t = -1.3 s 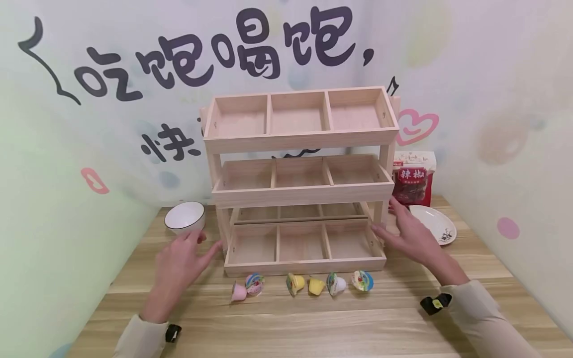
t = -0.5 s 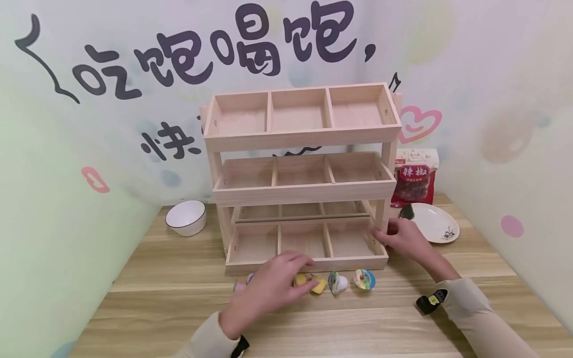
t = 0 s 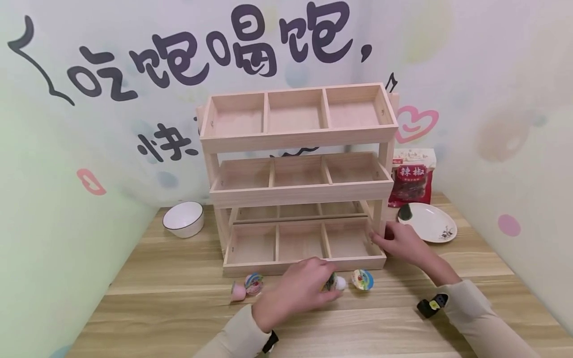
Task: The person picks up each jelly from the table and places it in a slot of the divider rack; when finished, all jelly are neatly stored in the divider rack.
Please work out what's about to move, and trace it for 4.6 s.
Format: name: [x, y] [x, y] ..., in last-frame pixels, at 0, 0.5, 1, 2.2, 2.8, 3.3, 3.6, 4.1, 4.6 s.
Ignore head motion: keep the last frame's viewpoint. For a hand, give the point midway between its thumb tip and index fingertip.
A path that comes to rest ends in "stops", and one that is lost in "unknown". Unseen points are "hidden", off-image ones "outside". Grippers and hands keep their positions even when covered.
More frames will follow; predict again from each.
white jelly cup: [338, 283] [339, 283] [342, 283] [340, 241] stops
left hand: [337, 285] [339, 284] [349, 279] [343, 243] [342, 245] [343, 245] [344, 244] [360, 264] [368, 287]

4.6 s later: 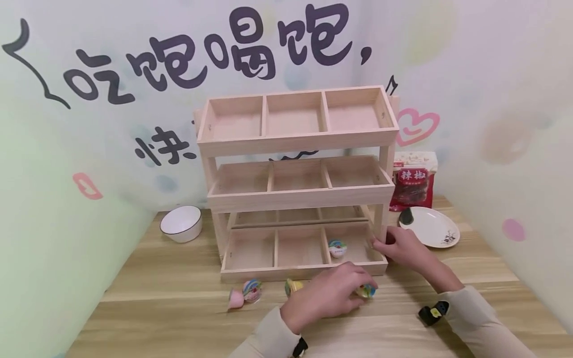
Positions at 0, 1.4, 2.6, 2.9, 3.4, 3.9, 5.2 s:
pale yellow jelly cup: [366, 289] [365, 286] [357, 246] stops
left hand: [369, 294] [371, 286] [361, 250] [359, 250] [358, 249] [356, 248] [318, 284]

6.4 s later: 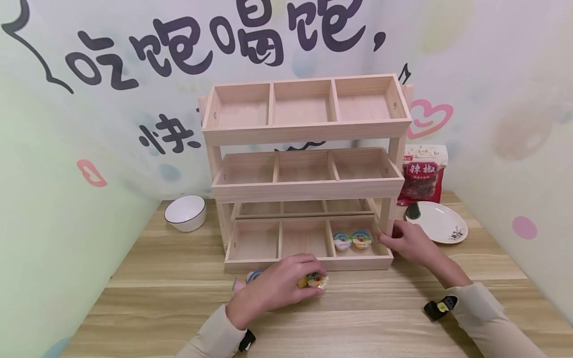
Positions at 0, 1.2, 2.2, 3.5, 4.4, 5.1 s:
yellow jelly cup: [317, 281] [321, 285] [315, 239] [318, 242] stops
left hand: [323, 285] [326, 287] [320, 239] [324, 242] [297, 269] [306, 287]

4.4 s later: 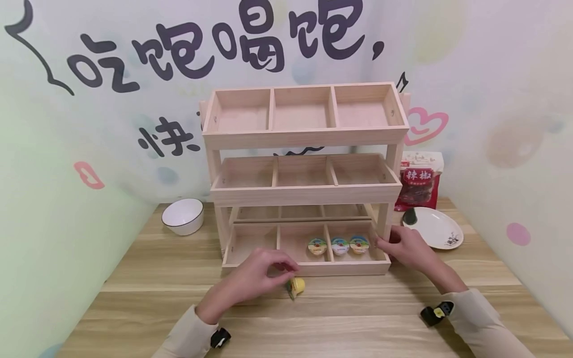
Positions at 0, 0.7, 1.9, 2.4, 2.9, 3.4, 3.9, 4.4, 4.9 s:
yellow jelly cup: [296, 286] [303, 289] [301, 290] [298, 292] [293, 262] [297, 247] stops
left hand: [296, 273] [304, 291] [309, 290] [306, 293] [304, 261] [306, 245] [303, 250] stops

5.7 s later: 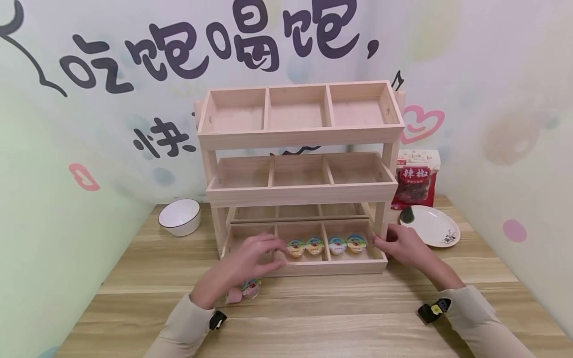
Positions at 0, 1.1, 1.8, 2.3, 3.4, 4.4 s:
pink jelly cup: [252, 288] [253, 289] [260, 277] [265, 247] stops
left hand: [286, 258] [257, 295] [264, 279] [271, 249] [267, 248] [266, 249]

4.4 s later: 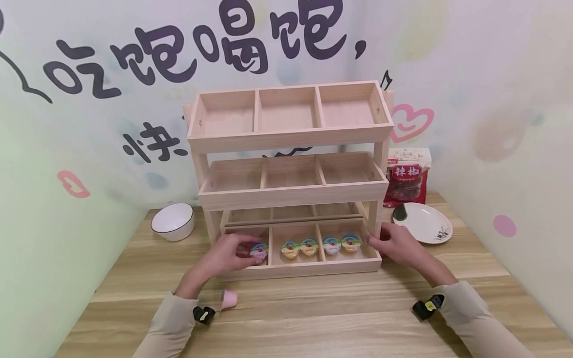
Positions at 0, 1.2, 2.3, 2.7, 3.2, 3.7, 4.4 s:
pink jelly cup: [229, 299] [228, 299] [241, 245] [240, 233] [240, 239] [238, 250] [238, 253]
left hand: [260, 251] [230, 301] [243, 249] [243, 235] [245, 239] [245, 249] [245, 255]

